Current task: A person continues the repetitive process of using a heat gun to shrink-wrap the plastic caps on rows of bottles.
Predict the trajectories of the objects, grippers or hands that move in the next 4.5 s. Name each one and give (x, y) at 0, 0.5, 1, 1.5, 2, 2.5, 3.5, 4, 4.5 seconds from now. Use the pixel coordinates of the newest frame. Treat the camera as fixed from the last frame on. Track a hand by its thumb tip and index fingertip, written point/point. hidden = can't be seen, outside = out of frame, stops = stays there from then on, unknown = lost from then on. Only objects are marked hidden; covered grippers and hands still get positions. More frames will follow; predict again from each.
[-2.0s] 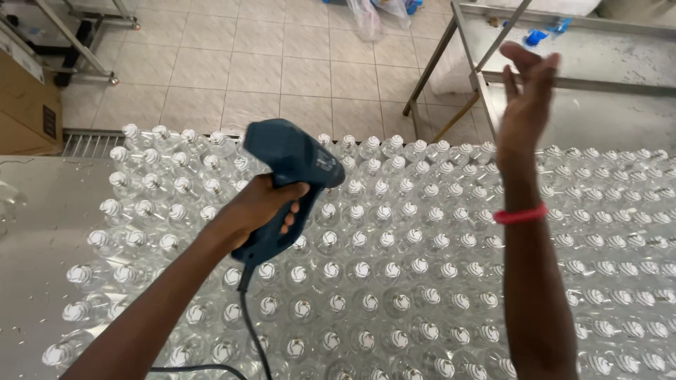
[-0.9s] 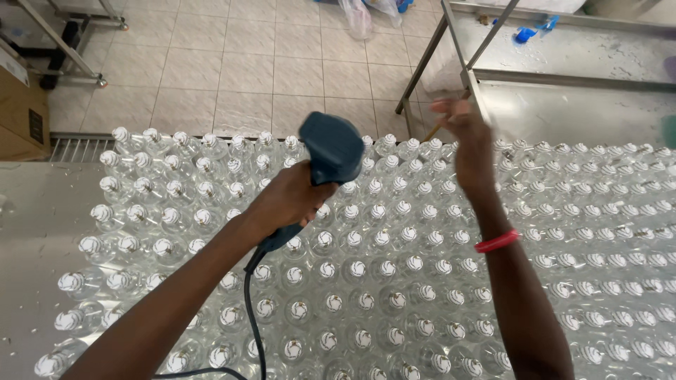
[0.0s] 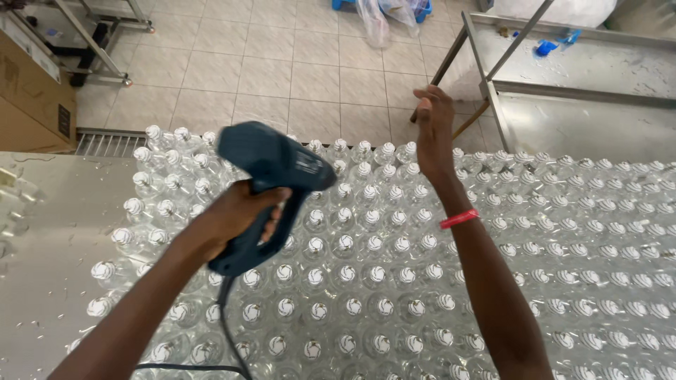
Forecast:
dark blue corded heat gun: (272, 179) (269, 177) (268, 176) (141, 202) (226, 181) (253, 181) (137, 192) (186, 175) (233, 167)
left hand: (286, 202)/(280, 215) (287, 190)/(285, 203) (287, 196)/(285, 210) (163, 215)/(168, 223) (247, 195)/(248, 207) (268, 202)/(270, 212) (160, 204)/(167, 218) (209, 189)/(211, 202) (248, 189)/(253, 198)
right hand: (426, 111)/(415, 101) (465, 122)/(445, 115) (386, 126)/(386, 110) (325, 151)/(330, 120) (411, 124)/(410, 99) (348, 120)/(354, 100) (360, 98)/(364, 73) (374, 150)/(379, 124) (335, 159)/(347, 127)

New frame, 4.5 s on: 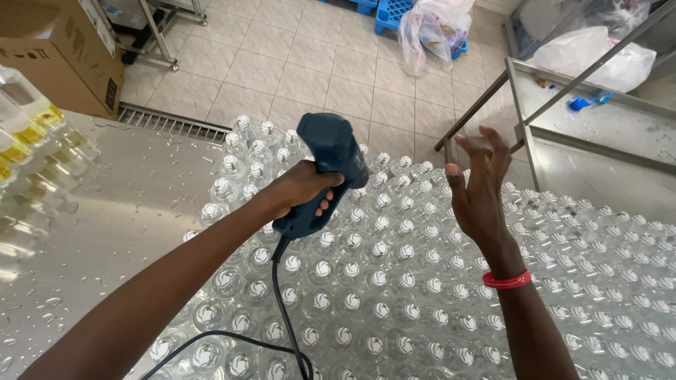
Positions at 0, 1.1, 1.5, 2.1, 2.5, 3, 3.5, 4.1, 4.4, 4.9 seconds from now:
dark blue corded heat gun: (330, 165) (236, 170) (269, 159) (292, 153) (303, 157) (242, 152) (168, 169) (237, 161) (264, 164) (284, 160)
left hand: (342, 187)/(337, 196) (261, 187)/(252, 204) (285, 178)/(278, 190) (304, 174)/(298, 188) (314, 179)/(308, 191) (261, 171)/(257, 184) (191, 186)/(194, 201) (257, 177)/(249, 195) (273, 185)/(273, 194) (290, 179)/(286, 185)
right hand: (449, 173)/(455, 148) (394, 123)/(401, 103) (416, 166)/(406, 157) (386, 146)/(386, 141) (392, 144)/(392, 144) (360, 143)/(363, 134) (377, 127)/(402, 106) (472, 163)/(459, 154) (436, 158)/(426, 152) (415, 156)/(407, 149)

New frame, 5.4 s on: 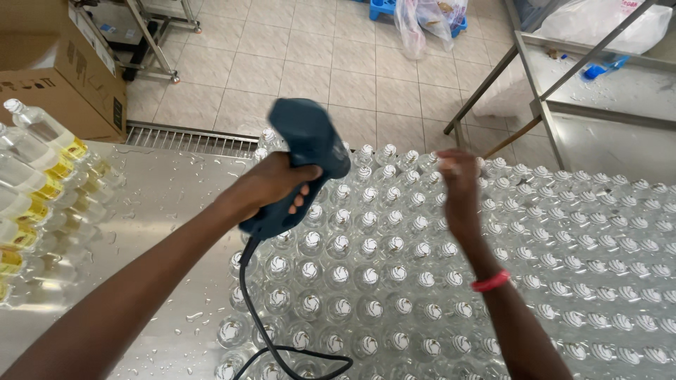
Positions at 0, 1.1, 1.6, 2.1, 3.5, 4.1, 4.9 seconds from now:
dark blue corded heat gun: (306, 156) (239, 170) (284, 166) (286, 160) (212, 167) (241, 159) (168, 160)
left hand: (319, 179)/(314, 190) (260, 185)/(259, 198) (294, 185)/(292, 191) (295, 182)/(288, 190) (233, 185)/(234, 198) (252, 179)/(252, 183) (194, 175)/(196, 188)
right hand: (441, 168)/(433, 163) (389, 152)/(396, 138) (382, 156)/(391, 137) (392, 158)/(402, 138) (372, 159)/(393, 124) (336, 161)/(355, 128) (276, 145)/(292, 120)

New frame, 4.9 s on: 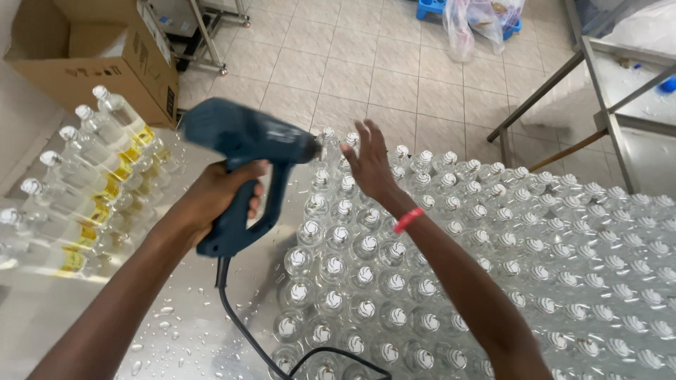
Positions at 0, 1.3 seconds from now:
dark blue corded heat gun: (245, 156) (276, 161)
left hand: (268, 172)/(267, 185) (286, 184)/(283, 194)
right hand: (341, 147)/(356, 122) (401, 143)/(413, 120)

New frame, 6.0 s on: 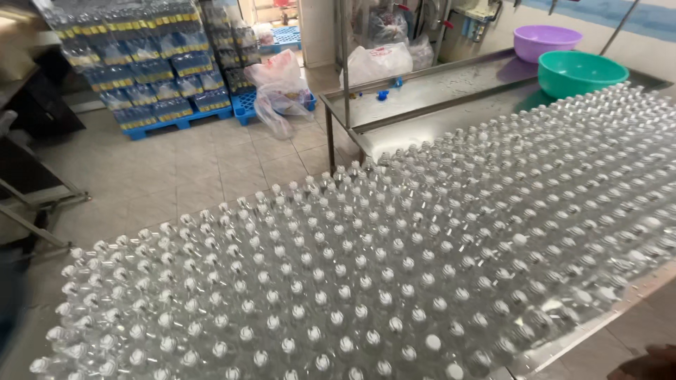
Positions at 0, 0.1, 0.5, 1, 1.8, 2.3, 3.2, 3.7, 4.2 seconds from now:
dark blue corded heat gun: hidden (50, 133) (254, 171) (305, 195) (312, 188) (313, 190) (283, 183) stops

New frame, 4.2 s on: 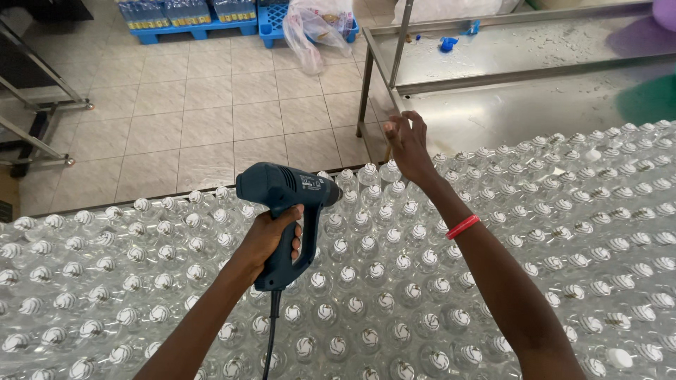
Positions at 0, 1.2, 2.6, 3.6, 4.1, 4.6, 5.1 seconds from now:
dark blue corded heat gun: (283, 203) (213, 210) (191, 219) (192, 218) (180, 217) (175, 221) (154, 240)
left hand: (309, 215)/(305, 229) (240, 220)/(241, 234) (214, 223)/(218, 238) (213, 223)/(218, 238) (200, 224)/(206, 237) (198, 227)/(202, 246) (173, 244)/(180, 259)
right hand: (384, 126)/(387, 122) (356, 117)/(366, 104) (297, 153)/(315, 124) (264, 171)/(283, 142) (301, 123)/(312, 117) (272, 137)/(279, 124) (237, 164)/(256, 130)

